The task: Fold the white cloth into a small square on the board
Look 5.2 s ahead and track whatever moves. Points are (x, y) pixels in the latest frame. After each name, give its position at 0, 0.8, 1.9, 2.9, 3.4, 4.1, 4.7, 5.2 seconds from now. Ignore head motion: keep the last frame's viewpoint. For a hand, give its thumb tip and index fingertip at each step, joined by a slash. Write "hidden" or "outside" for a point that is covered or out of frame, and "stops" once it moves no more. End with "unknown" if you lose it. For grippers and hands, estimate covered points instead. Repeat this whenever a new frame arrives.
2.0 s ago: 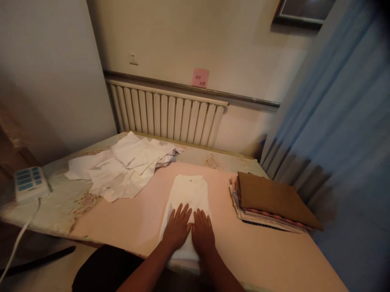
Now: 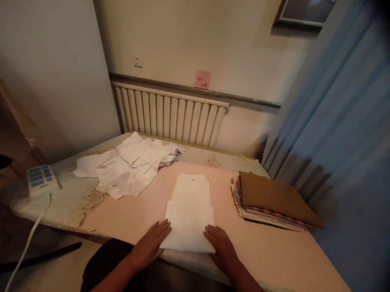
left hand: (163, 244)/(172, 228) (171, 219)/(181, 209) (175, 208)/(173, 213) (202, 210)/(203, 200) stops
right hand: (212, 248)/(204, 234) (205, 224)/(199, 215) (212, 215)/(213, 221) (216, 218)/(215, 222) (215, 218)/(214, 221) stops

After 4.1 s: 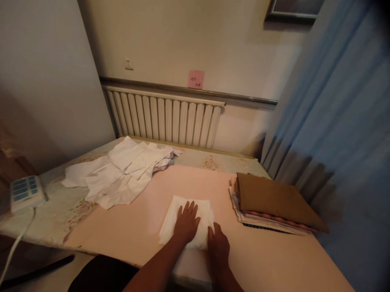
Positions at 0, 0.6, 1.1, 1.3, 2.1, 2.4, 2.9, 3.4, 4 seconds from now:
right hand: (212, 228)/(213, 225) (212, 228)/(212, 226) (212, 228)/(212, 225) (212, 228)/(211, 225) (212, 228)/(211, 225) (212, 227)/(212, 225) (213, 227)/(211, 226) (219, 227)/(217, 224) (195, 213)/(193, 205)

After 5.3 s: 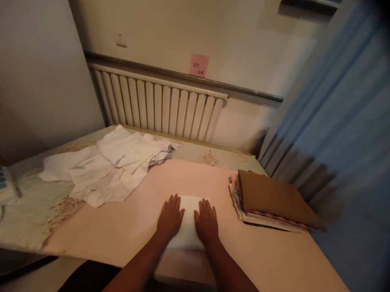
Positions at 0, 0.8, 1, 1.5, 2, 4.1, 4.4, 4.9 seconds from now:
white cloth: (188, 222) (186, 223) (185, 223) (186, 222) (187, 222) (192, 236) (188, 236) (182, 235)
left hand: (182, 209)/(180, 198) (175, 215)/(175, 202) (175, 215)/(175, 202) (174, 215)/(175, 202) (173, 212)/(176, 202) unknown
right hand: (198, 212)/(200, 202) (196, 210)/(200, 203) (182, 215)/(187, 204) (191, 223)/(195, 210) (178, 245)/(171, 226) (209, 225)/(210, 221) (209, 229)/(214, 228) (213, 218)/(216, 214)

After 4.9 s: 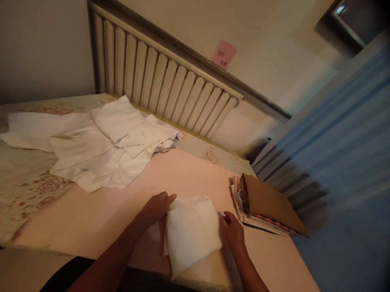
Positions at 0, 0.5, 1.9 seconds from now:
left hand: (174, 195)/(168, 205) (176, 210)/(177, 199) (181, 208)/(176, 194)
right hand: (223, 218)/(223, 213) (210, 204)/(208, 199) (189, 218)/(188, 204)

